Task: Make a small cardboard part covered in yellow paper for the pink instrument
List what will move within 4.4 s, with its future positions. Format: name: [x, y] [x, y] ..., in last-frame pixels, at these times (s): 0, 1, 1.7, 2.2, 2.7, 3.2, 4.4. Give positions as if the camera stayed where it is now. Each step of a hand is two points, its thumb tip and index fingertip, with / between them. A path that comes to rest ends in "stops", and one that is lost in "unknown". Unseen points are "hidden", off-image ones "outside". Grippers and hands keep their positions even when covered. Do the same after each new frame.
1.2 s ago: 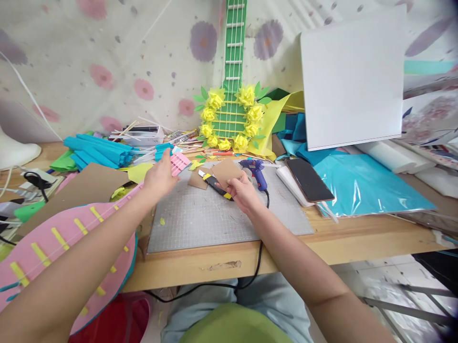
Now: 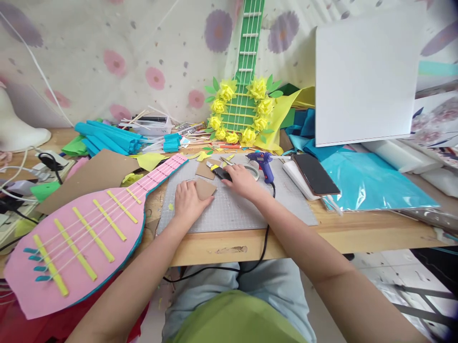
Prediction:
black and yellow utility knife: [220, 171] [232, 170] [234, 171] [234, 171] [235, 174] [237, 177] [233, 178]
left hand: [212, 196]/[198, 182] [204, 203]/[204, 173] [204, 203]/[207, 177] [215, 199]/[203, 178] [208, 204]/[212, 189] [206, 205]/[204, 173] [208, 205]/[201, 168]
right hand: [223, 180]/[222, 170] [236, 179]/[232, 169] [237, 179]/[233, 170] [236, 179]/[233, 170] [236, 179]/[233, 172] [237, 178]/[235, 173] [228, 178]/[231, 171]

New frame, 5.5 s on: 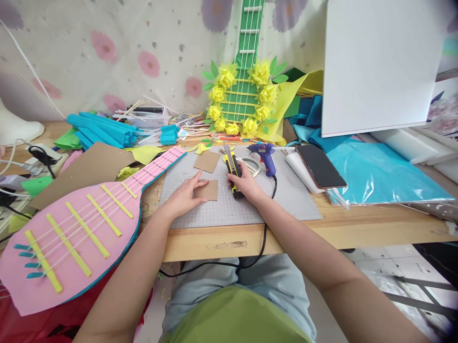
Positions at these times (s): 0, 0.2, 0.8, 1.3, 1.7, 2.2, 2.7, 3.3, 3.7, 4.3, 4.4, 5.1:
black and yellow utility knife: [233, 171] [229, 170] [221, 169] [221, 169] [221, 169] [221, 170] [221, 170] [220, 169] [220, 169] [222, 167] [223, 170] [240, 171]
left hand: [206, 200]/[204, 169] [206, 199]/[203, 169] [207, 199]/[202, 167] [200, 191]/[203, 169] [201, 192]/[202, 168] [201, 192]/[203, 170] [202, 195]/[215, 194] [213, 198]/[214, 193] stops
right hand: [227, 174]/[232, 166] [222, 180]/[228, 166] [217, 186]/[222, 166] [217, 187]/[222, 165] [217, 186]/[222, 166] [217, 186]/[222, 165] [217, 186]/[221, 166] [217, 186]/[221, 166] [216, 186]/[221, 166] [229, 174]/[221, 165] [230, 176]/[220, 168] [243, 179]/[234, 164]

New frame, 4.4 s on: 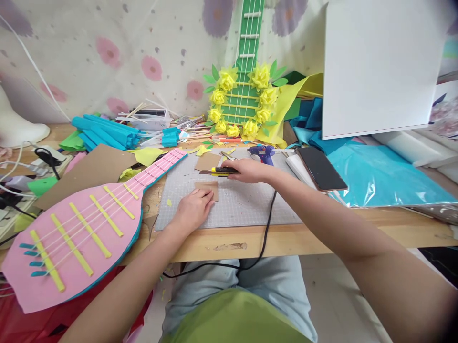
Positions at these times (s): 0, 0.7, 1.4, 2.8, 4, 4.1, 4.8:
black and yellow utility knife: [223, 171] [241, 173] [233, 164] [214, 175] [214, 181] [214, 180] [229, 181]
right hand: [230, 178]/[221, 170] [243, 180]/[234, 166] [236, 173]/[226, 159] [220, 176]/[205, 172] [220, 183]/[206, 177] [221, 182]/[207, 176] [237, 183]/[221, 176]

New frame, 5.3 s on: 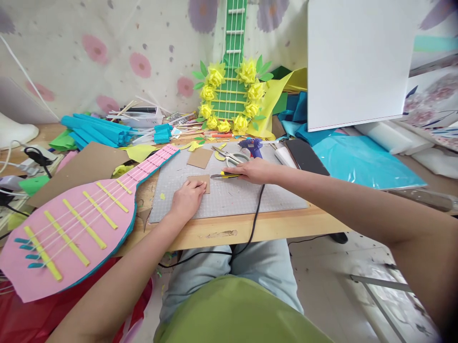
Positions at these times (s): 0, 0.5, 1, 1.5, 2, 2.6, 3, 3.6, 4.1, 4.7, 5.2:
small brown cardboard piece: [200, 183] [200, 183] [200, 185] [200, 185] [200, 184] [200, 183] [201, 184] [200, 175] [206, 182] [210, 165] [203, 185]
black and yellow utility knife: [230, 174] [212, 170] [195, 175] [199, 175] [208, 175] [225, 176] [232, 171] [247, 168] [247, 168] [247, 168] [231, 160]
left hand: [203, 190]/[207, 186] [202, 192]/[207, 187] [201, 193]/[207, 187] [202, 192]/[206, 187] [202, 191]/[207, 187] [201, 191]/[206, 187] [201, 190]/[203, 181] [202, 167]/[196, 168] [200, 169]/[194, 172] [201, 163]/[200, 164] [199, 178]/[206, 168]
right hand: [239, 176]/[224, 170] [223, 175]/[209, 167] [211, 176]/[198, 171] [216, 175]/[201, 170] [223, 175]/[208, 170] [237, 176]/[221, 169] [236, 176]/[224, 162] [212, 165]/[213, 160] [209, 177]/[213, 174] [214, 170]/[223, 165] [229, 168]/[233, 159]

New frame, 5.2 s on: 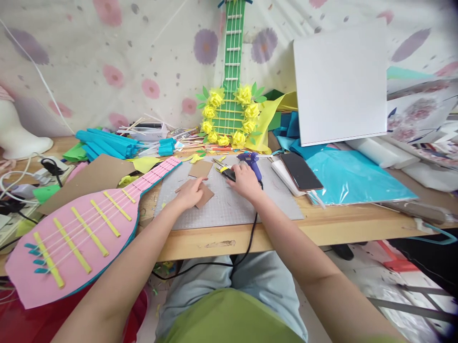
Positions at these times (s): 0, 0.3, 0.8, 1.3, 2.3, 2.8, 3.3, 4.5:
black and yellow utility knife: [229, 172] [226, 170] [214, 183] [221, 172] [212, 184] [212, 184] [212, 186] [221, 191]
left hand: [200, 188]/[207, 179] [209, 201]/[206, 187] [207, 192]/[205, 184] [206, 197]/[197, 178] [206, 194]/[204, 189] stops
right hand: [228, 179]/[232, 171] [229, 177]/[231, 168] [216, 183]/[209, 175] [224, 173]/[220, 162] [215, 186]/[207, 178] [215, 185]/[206, 179] [217, 186]/[208, 179] [224, 192]/[216, 183]

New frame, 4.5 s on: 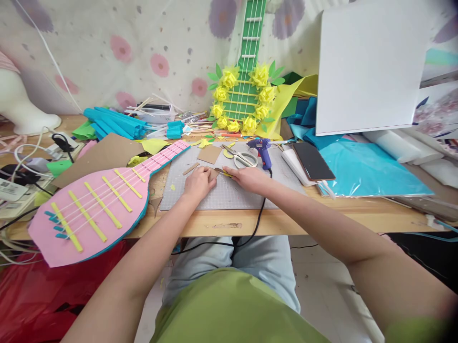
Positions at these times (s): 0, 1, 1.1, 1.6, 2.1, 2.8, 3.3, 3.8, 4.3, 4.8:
small brown cardboard piece: [211, 175] [212, 174] [211, 175] [201, 166] [208, 168] [212, 168] [204, 165] [201, 164] stops
black and yellow utility knife: [230, 174] [235, 178] [239, 175] [234, 156] hidden hidden [231, 159] [232, 168] stops
white-handled scissors: [240, 157] [240, 157] [240, 157] [240, 157] [240, 157] [240, 157] [240, 157] [238, 152] [234, 143] [223, 167]
left hand: [214, 178]/[212, 176] [216, 179]/[212, 174] [217, 179]/[210, 171] [205, 173]/[199, 159] [211, 176]/[208, 160] [216, 176]/[209, 158] [213, 170]/[203, 159] [214, 169]/[197, 155] [207, 166]/[192, 154] [208, 167]/[193, 154]
right hand: [232, 177]/[223, 167] [240, 180]/[231, 170] [241, 178]/[233, 167] [231, 168]/[219, 159] [215, 160]/[218, 167] [216, 161]/[219, 168] [227, 169]/[231, 159] [242, 160]/[239, 162] [230, 159]/[237, 147] [218, 185]/[227, 171]

